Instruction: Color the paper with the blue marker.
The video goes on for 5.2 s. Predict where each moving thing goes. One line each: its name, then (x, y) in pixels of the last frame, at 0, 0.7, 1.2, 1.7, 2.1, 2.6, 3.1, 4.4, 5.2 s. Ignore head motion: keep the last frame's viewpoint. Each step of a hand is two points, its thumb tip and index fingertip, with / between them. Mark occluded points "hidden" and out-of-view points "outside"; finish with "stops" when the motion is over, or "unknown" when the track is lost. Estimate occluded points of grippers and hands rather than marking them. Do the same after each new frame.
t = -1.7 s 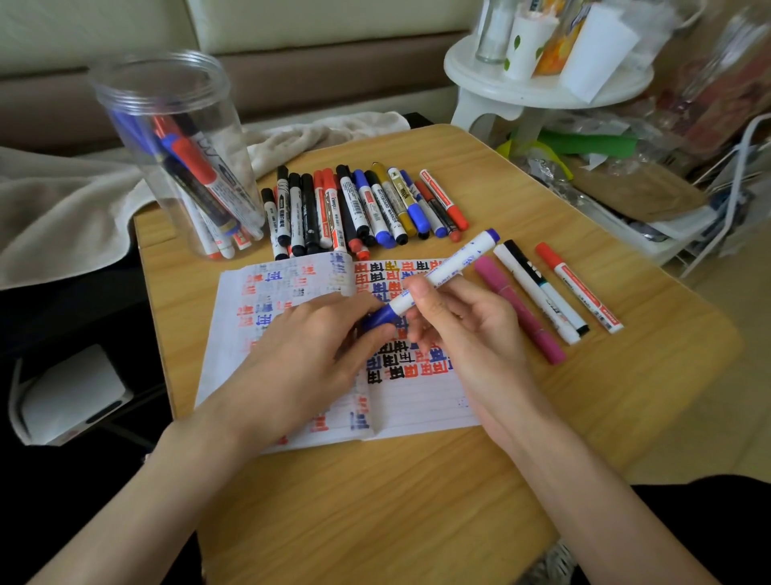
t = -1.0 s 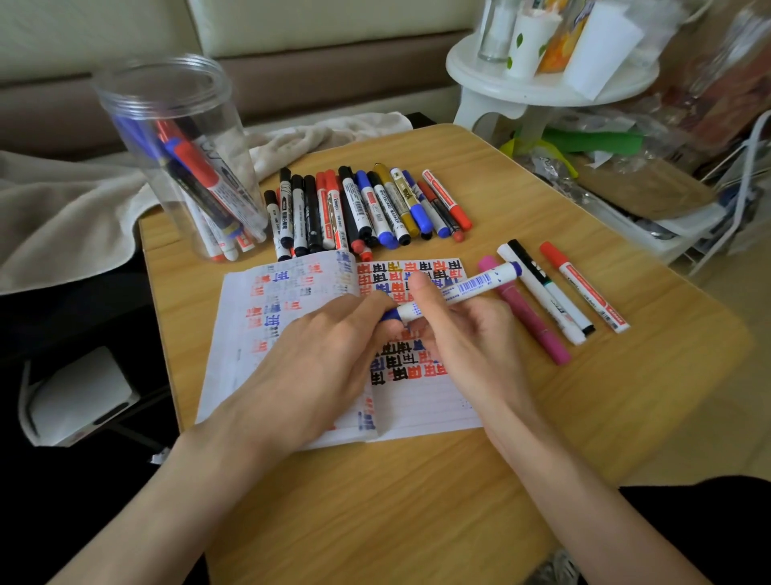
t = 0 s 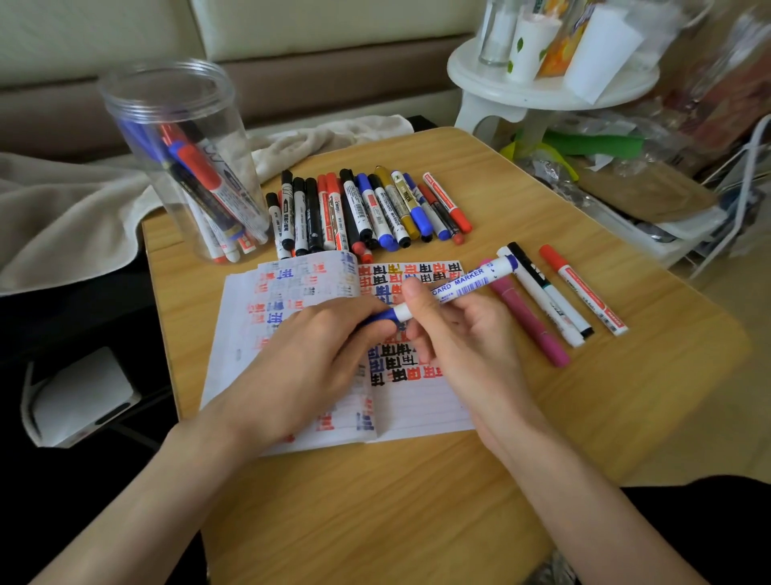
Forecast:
white board marker with blue lettering: (451, 289) (448, 283) (450, 285) (442, 286) (449, 288) (403, 311) (404, 342) (385, 338) (348, 293)
small blue marker cap: (382, 317) (378, 318) (384, 309) hidden hidden hidden (451, 334) (419, 334) (392, 308)
left hand: (394, 324)/(394, 334) (393, 327)/(395, 324) (394, 311)/(386, 335) (388, 312)/(385, 344) (394, 312)/(389, 334) (404, 315)/(402, 261) (410, 341)/(394, 321) (403, 335)/(380, 362) (394, 324)/(385, 292)
right hand: (411, 283)/(412, 329) (414, 294)/(407, 290) (429, 287)/(420, 299) (417, 302)/(403, 285) (424, 284)/(411, 290) (415, 293)/(393, 313) (416, 288)/(432, 339) (425, 309)/(451, 360) (405, 320)/(392, 299)

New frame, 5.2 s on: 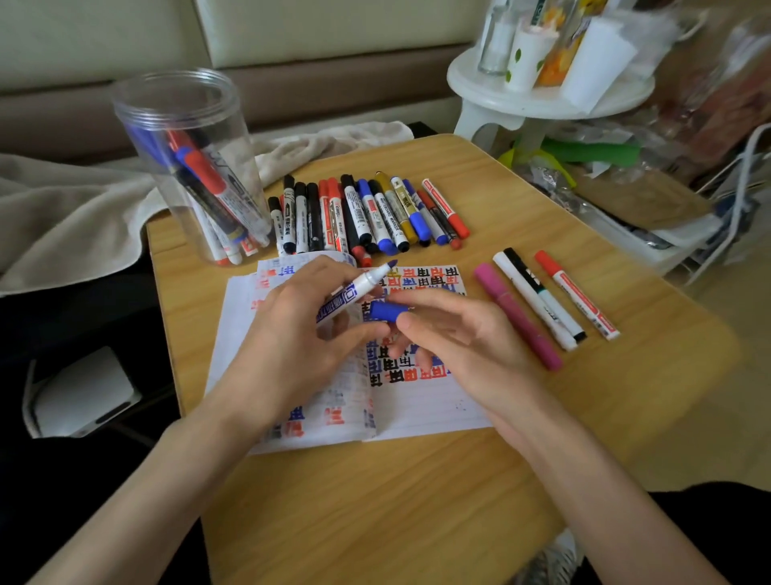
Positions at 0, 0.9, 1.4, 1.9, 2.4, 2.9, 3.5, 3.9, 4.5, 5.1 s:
white board marker with blue lettering: (347, 296) (374, 310) (482, 313) (481, 296) (457, 338) (449, 339) (438, 348) stops
small blue marker cap: (389, 311) (400, 332) (375, 333) (351, 333) (345, 374) (352, 368) (342, 377) stops
left hand: (391, 326)/(382, 295) (399, 339)/(378, 333) (383, 345)/(367, 332) (361, 346)/(350, 332) (354, 389)/(345, 368) (358, 390)/(348, 363) (353, 403)/(346, 377) stops
right hand: (402, 322)/(389, 302) (395, 302)/(393, 292) (497, 270)/(485, 266) (450, 320)/(438, 321) (411, 357)/(409, 356) (402, 352)/(402, 351) (393, 365)/(391, 366) (396, 367)/(396, 367) (397, 375)/(395, 376) (398, 375)/(396, 377)

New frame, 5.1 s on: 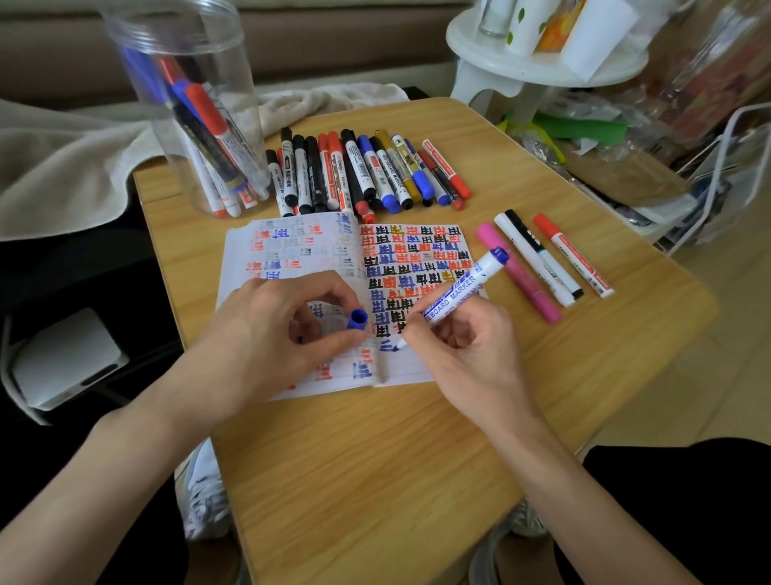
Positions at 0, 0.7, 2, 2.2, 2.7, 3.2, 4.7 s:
white board marker with blue lettering: (454, 297) (449, 298) (455, 295) (455, 295) (472, 280) (443, 292) (380, 219)
small blue marker cap: (357, 320) (358, 319) (357, 319) (357, 319) (356, 312) (364, 299) (332, 178)
left hand: (367, 341)/(361, 319) (368, 339)/(361, 319) (369, 339)/(362, 319) (368, 339)/(361, 318) (363, 327)/(357, 316) (374, 305)/(373, 294) (348, 181)/(349, 170)
right hand: (408, 323)/(407, 323) (405, 314)/(403, 315) (407, 314)/(409, 317) (410, 317)/(410, 320) (432, 292)/(431, 288) (413, 295)/(405, 289) (387, 247)/(386, 218)

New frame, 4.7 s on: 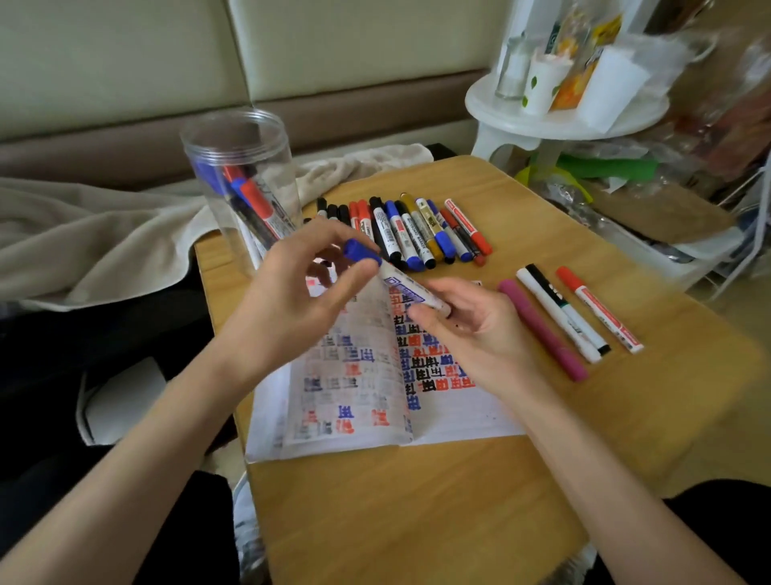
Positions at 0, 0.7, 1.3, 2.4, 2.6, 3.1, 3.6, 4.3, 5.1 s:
white board marker with blue lettering: (404, 283) (233, 118) hidden (271, 203) stops
small blue marker cap: (360, 253) (186, 31) hidden (252, 176) stops
blue marker with gold and red label: (435, 227) (435, 227) (435, 227) (438, 225) (423, 209) (463, 291) (474, 304) (495, 341) (483, 357)
blue marker cap with clip: (446, 245) (446, 245) (446, 245) (450, 241) (441, 236) (410, 319) (422, 328) (393, 350) (381, 363)
left hand: (373, 262)/(374, 251) (191, 48)/(174, 3) (251, 145)/(238, 118) (384, 281)/(400, 272) (397, 267)/(407, 265) (433, 321)/(429, 317) (423, 317)/(408, 351) (411, 365)/(414, 345) (400, 379)/(397, 369)
right hand: (410, 312)/(408, 286) (380, 296)/(371, 266) (388, 291)/(381, 260) (448, 240)/(454, 255) (440, 246)/(447, 248) (441, 293)/(432, 319) (447, 297)/(441, 335) (456, 354)/(453, 348) (443, 371)/(448, 382)

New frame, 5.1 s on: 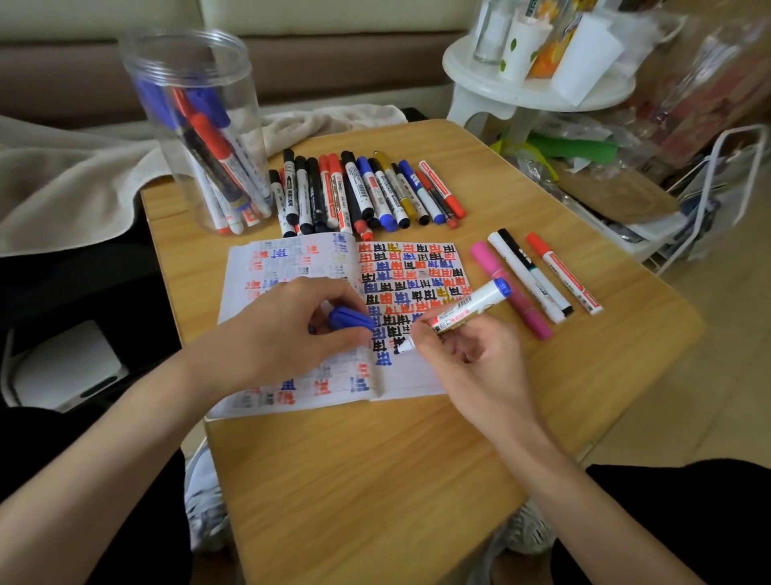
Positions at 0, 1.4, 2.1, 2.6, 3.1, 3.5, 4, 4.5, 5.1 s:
blue marker with gold and red label: (455, 315) (449, 319) (456, 316) (453, 318) (458, 316) (462, 313) (466, 312) (485, 291) (445, 296)
blue marker cap with clip: (352, 320) (351, 319) (350, 318) (351, 317) (349, 317) (351, 315) (355, 302) (386, 302) (384, 297)
left hand: (371, 335)/(368, 324) (372, 332)/(368, 326) (371, 330)/(368, 324) (371, 330)/(369, 323) (371, 331)/(368, 324) (373, 327)/(369, 324) (374, 308)/(378, 309) (384, 319)/(386, 300) (384, 312)/(398, 298)
right hand: (415, 327)/(421, 337) (412, 341)/(412, 339) (416, 330)/(415, 328) (414, 336)/(414, 340) (417, 334)/(417, 336) (423, 327)/(422, 328) (424, 324)/(423, 323) (448, 301)/(452, 285) (420, 306)/(416, 289)

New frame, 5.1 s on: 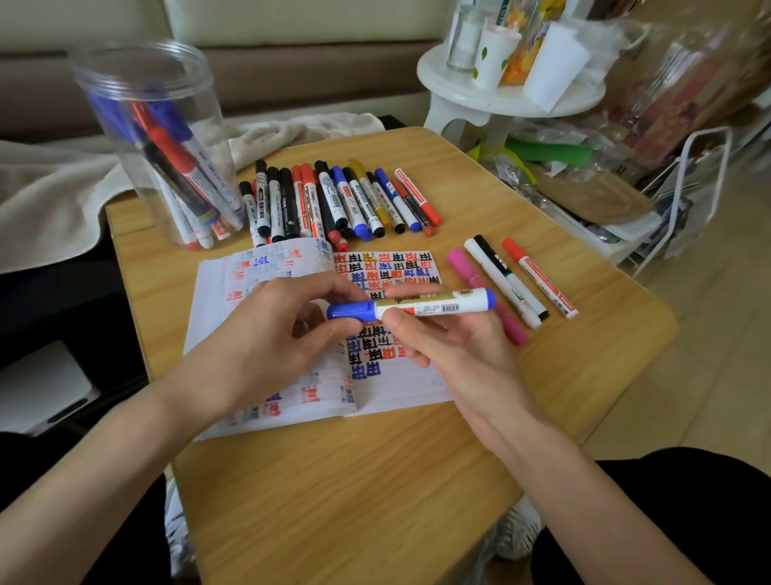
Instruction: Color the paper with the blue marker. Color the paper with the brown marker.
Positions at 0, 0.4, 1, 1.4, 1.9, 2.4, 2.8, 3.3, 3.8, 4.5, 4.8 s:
blue marker with gold and red label: (418, 306) (388, 306) (386, 283) (330, 214) outside (146, 27) (180, 89) (212, 148) stops
blue marker cap with clip: (352, 311) (328, 296) (325, 276) (295, 166) outside (188, 100) stops
dark marker with reddish-brown cap: (413, 206) (413, 206) (413, 206) (413, 206) (413, 206) (413, 206) (413, 206) (413, 206) (414, 204) (436, 207) (425, 265)
left hand: (356, 325)/(369, 310) (331, 307)/(346, 289) (340, 290)/(347, 270) (304, 186)/(299, 169) outside (202, 96)/(174, 99) (209, 113)/(176, 59) (344, 241)/(351, 217) (341, 239)/(351, 217) (358, 255)/(354, 206) (374, 286)/(381, 277)
right hand: (391, 318)/(388, 300) (401, 315)/(396, 291) (397, 291)/(392, 267) (369, 272)/(372, 238) (339, 260)/(336, 221) (340, 261)/(337, 223) (342, 259)/(338, 226) (397, 231)/(407, 208) (426, 231)/(439, 226) (485, 205)/(485, 202) (466, 249)/(460, 248)

